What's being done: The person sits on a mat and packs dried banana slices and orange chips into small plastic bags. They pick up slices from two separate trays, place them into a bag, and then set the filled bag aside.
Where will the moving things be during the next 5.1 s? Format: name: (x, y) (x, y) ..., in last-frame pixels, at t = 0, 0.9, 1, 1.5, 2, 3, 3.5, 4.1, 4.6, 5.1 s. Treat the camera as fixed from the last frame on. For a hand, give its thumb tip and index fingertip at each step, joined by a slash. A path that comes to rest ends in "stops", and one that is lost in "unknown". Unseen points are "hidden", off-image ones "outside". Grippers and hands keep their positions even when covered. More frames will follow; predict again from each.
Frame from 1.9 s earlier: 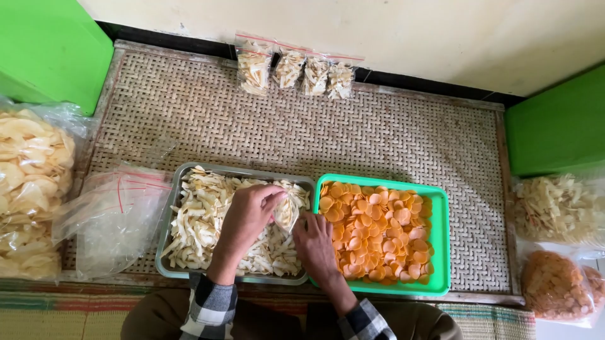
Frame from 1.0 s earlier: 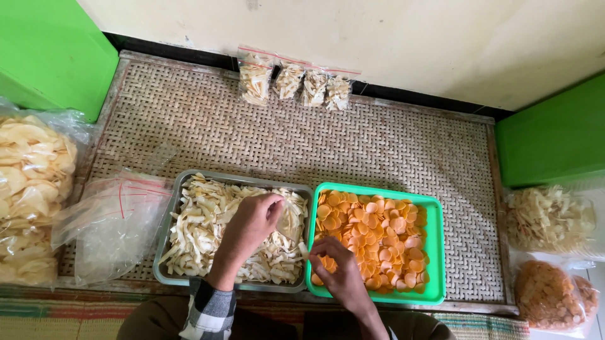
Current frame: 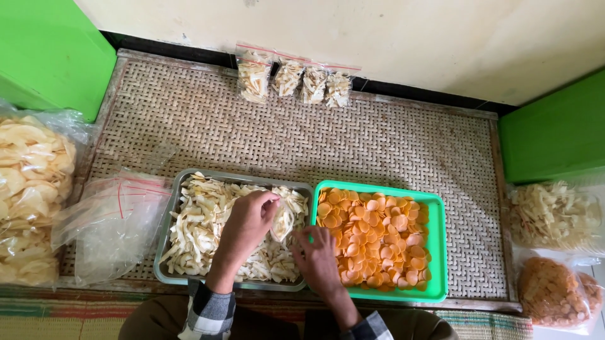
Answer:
left hand: (277, 207)/(278, 202) (271, 214)/(277, 196) (271, 214)/(275, 195) (270, 215)/(275, 199) (272, 214)/(274, 197) (274, 216)/(279, 198) (279, 217)/(287, 204) (276, 213)/(283, 204) (273, 215)/(278, 201) (270, 204)/(277, 185)
right hand: (291, 244)/(293, 231) (289, 237)/(290, 234) (289, 237)/(290, 236) (295, 229)/(294, 224) (298, 227)/(300, 224) (310, 220)/(313, 213) (307, 223)/(311, 217) (297, 212)/(297, 214) (327, 212)/(324, 208) (289, 244)/(291, 240)

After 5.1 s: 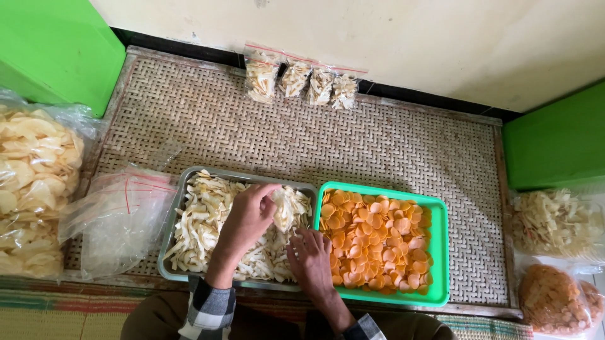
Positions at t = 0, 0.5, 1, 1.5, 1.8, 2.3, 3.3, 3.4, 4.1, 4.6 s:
small clear zip bag of banana slices: (285, 211) (279, 209) (281, 213) (291, 226) (286, 229) (276, 227) (277, 230) (278, 230) (282, 229) (288, 228)
dried banana slice: hidden hidden hidden (321, 231) (295, 224) hidden hidden hidden hidden hidden
dried banana slice: hidden hidden hidden hidden hidden hidden hidden hidden (306, 217) (307, 233)
left hand: (273, 205)/(280, 186) (273, 194)/(278, 186) (278, 198)/(282, 191) (289, 215)/(293, 217) (290, 215)/(294, 206) (274, 211)/(276, 197) (275, 212)/(276, 211) (276, 213)/(277, 212) (279, 214)/(280, 211) (287, 213)/(288, 210)
right hand: (290, 244)/(292, 241) (283, 241)/(287, 232) (284, 240)/(288, 243) (329, 231)/(335, 220) (292, 227)/(295, 218) (303, 234)/(303, 221) (306, 214)/(306, 215) (308, 216)/(309, 218) (315, 224)/(315, 218) (321, 244)/(316, 238)

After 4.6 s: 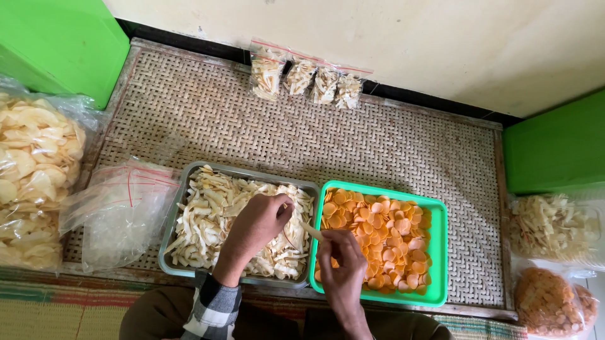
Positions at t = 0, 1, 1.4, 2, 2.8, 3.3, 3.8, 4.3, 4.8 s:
left hand: (292, 211)/(293, 209) (293, 209)/(291, 208) (292, 207)/(292, 205) (291, 208)/(289, 205) (280, 210)/(282, 198) (281, 214)/(281, 215) (282, 214)/(282, 212) (294, 218)/(294, 215) (289, 215)/(289, 215)
right hand: (327, 243)/(322, 237) (310, 230)/(314, 217) (293, 219)/(295, 206) (312, 223)/(309, 215) (313, 230)/(315, 216) (299, 221)/(298, 216) (309, 221)/(309, 219) (303, 243)/(306, 239) (312, 230)/(318, 219)

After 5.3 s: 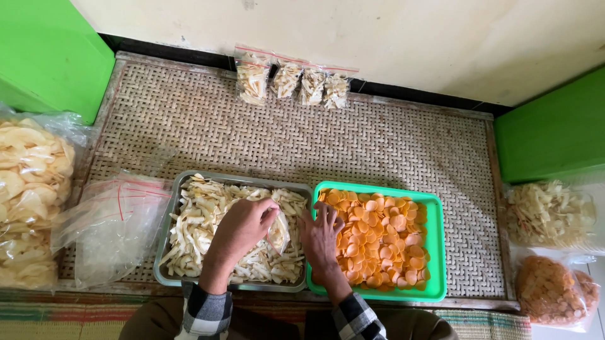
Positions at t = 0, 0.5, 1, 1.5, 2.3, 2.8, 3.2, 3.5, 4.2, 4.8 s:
small clear zip bag of banana slices: (278, 231) (277, 231) (285, 229) (282, 230) (274, 241) (274, 239) (283, 233) (292, 229) (290, 228) (273, 242)
dried banana slice: hidden hidden hidden hidden hidden hidden (298, 216) (310, 242) hidden hidden
left hand: (277, 214)/(277, 215) (278, 214)/(278, 215) (286, 218)/(285, 219) (279, 216)/(281, 212) (267, 226)/(269, 233) (268, 222)/(272, 225) (282, 218)/(279, 221) (289, 219)/(289, 219) (290, 219)/(289, 220) (266, 231)/(270, 231)
right hand: (300, 222)/(305, 219) (301, 221)/(303, 224) (289, 236)/(290, 235) (283, 262)/(280, 249) (291, 215)/(290, 208) (292, 213)/(293, 214) (307, 223)/(306, 223) (323, 252)/(320, 250) (288, 240)/(296, 242) (305, 217)/(300, 203)

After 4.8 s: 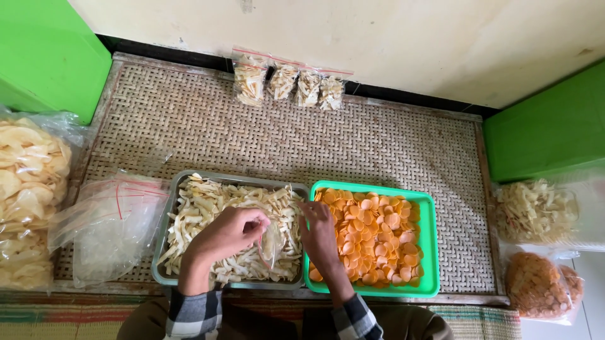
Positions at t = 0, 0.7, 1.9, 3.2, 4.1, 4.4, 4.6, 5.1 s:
small clear zip bag of banana slices: (270, 241) (268, 231) (280, 229) (272, 239) (283, 233) (282, 233) (278, 232) (276, 232)
left hand: (263, 230)/(267, 231) (269, 218)/(268, 219) (280, 212)/(282, 213) (269, 221)/(270, 226) (279, 217)/(281, 215) (282, 218)/(282, 219) (275, 217)/(276, 216) (271, 216)/(272, 214)
right hand: (301, 217)/(297, 203) (289, 209)/(289, 208) (264, 250)/(279, 217) (286, 209)/(285, 208) (303, 244)/(300, 244) (281, 233)/(285, 232) (301, 229)/(298, 224) (292, 218)/(290, 212)

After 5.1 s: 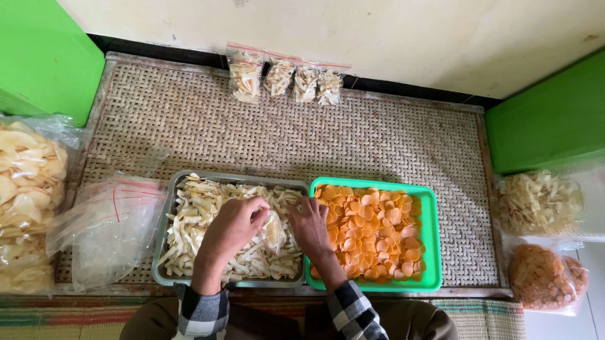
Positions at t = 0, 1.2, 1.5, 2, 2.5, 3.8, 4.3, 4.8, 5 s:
small clear zip bag of banana slices: (272, 230) (273, 224) (271, 222) (268, 231) (260, 224) (269, 239) (273, 233) (273, 229) (282, 225)
left hand: (267, 215)/(268, 212) (273, 212)/(275, 211) (267, 218)/(267, 210) (260, 215)/(269, 218) (248, 211)/(256, 211) (270, 224)/(274, 226) (269, 223)/(269, 223) (272, 212)/(272, 217) (283, 209)/(282, 215)
right hand: (290, 215)/(287, 210) (280, 233)/(279, 222) (276, 244)/(269, 236) (295, 210)/(288, 200) (285, 216)/(285, 214) (305, 227)/(311, 215) (286, 212)/(288, 209) (294, 213)/(295, 214) (307, 218)/(301, 222)

